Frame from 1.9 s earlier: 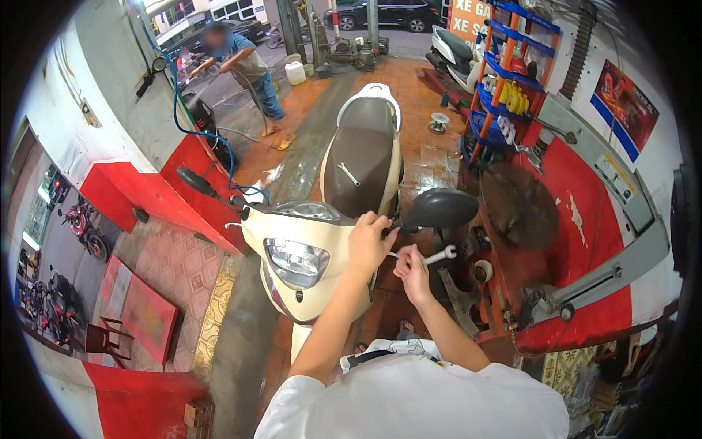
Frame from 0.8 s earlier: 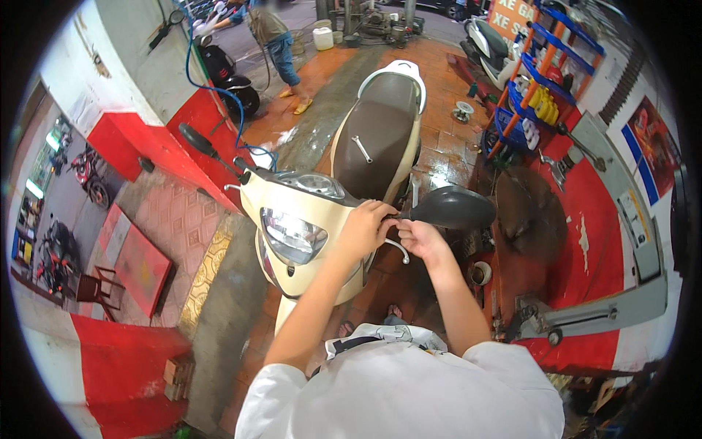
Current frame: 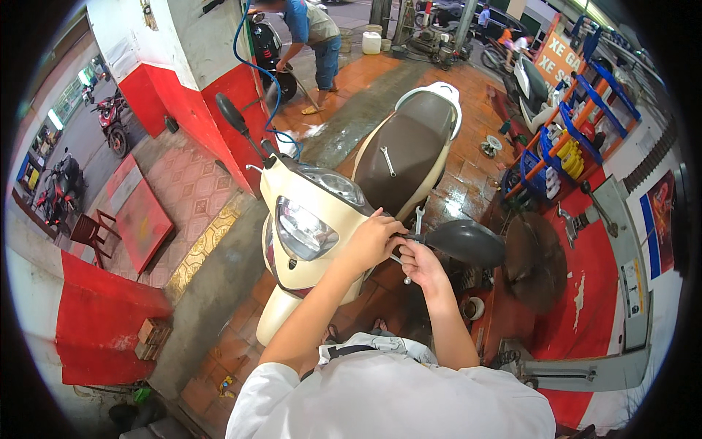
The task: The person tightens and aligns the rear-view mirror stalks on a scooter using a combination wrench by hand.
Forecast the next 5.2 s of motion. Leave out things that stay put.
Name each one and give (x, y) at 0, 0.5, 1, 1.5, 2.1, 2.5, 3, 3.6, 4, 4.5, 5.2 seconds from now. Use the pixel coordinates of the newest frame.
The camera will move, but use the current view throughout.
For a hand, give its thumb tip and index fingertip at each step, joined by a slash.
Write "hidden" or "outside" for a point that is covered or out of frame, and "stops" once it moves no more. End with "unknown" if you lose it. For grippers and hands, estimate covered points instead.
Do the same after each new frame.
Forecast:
silver combination wrench: (418, 227) (408, 215) (402, 207) (421, 227) (474, 272) (473, 277) (472, 282) (471, 287) (463, 280) (468, 279) (444, 184)
left hand: (401, 242)/(403, 234) (395, 242)/(395, 232) (390, 243)/(383, 235) (386, 242)/(382, 235) (385, 240)/(382, 231) outside outside outside unknown
right hand: (405, 240)/(395, 241) (401, 227)/(401, 233) (386, 223)/(393, 227) (425, 241)/(415, 235) (466, 280)/(459, 293) (450, 284)/(444, 300) (451, 283)/(447, 299) (460, 295)/(458, 310) (454, 290)/(451, 301) (463, 289)/(461, 283) (451, 195)/(448, 192)

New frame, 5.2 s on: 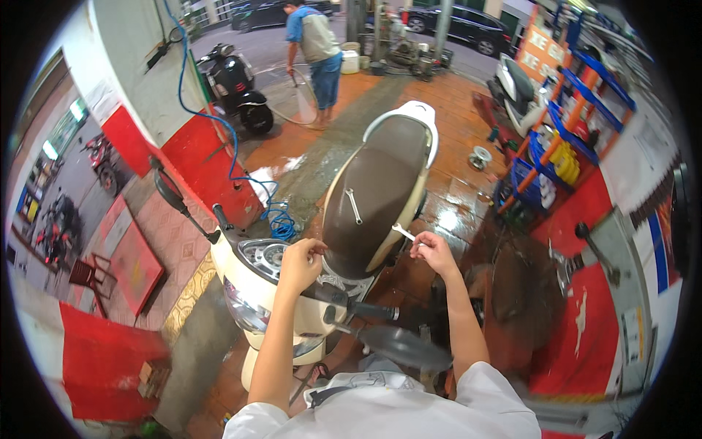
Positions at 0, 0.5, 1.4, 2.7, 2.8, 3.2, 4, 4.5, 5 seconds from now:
silver combination wrench: (409, 236) (367, 185) (352, 207) (354, 212) stops
left hand: (315, 255)/(323, 248) (307, 256)/(312, 250) (308, 261)/(310, 255) (324, 266)/(326, 256) (325, 267)/(328, 257) (334, 270)/(339, 263) (334, 289)/(334, 282) (343, 283)/(336, 282) (347, 311)/(348, 319)
right hand: (418, 247)/(415, 244) (362, 185)/(363, 194) (348, 211)/(353, 212) (349, 299)/(348, 293) (350, 296)/(358, 299) (355, 292)/(365, 303) (346, 323)/(359, 303) (360, 323)/(363, 295) (360, 320)/(362, 301)

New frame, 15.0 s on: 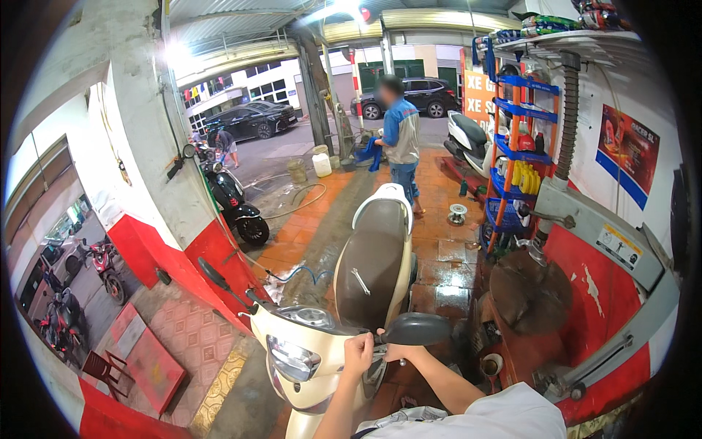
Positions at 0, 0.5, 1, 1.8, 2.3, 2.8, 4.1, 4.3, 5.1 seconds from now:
left hand: (369, 333)/(368, 349) (370, 334)/(370, 348) (372, 332)/(370, 345) (373, 334)/(378, 334) (373, 332)/(371, 344) (373, 333)/(379, 335) (372, 331)/(371, 344) (373, 334)/(378, 333) (372, 332)/(370, 344)

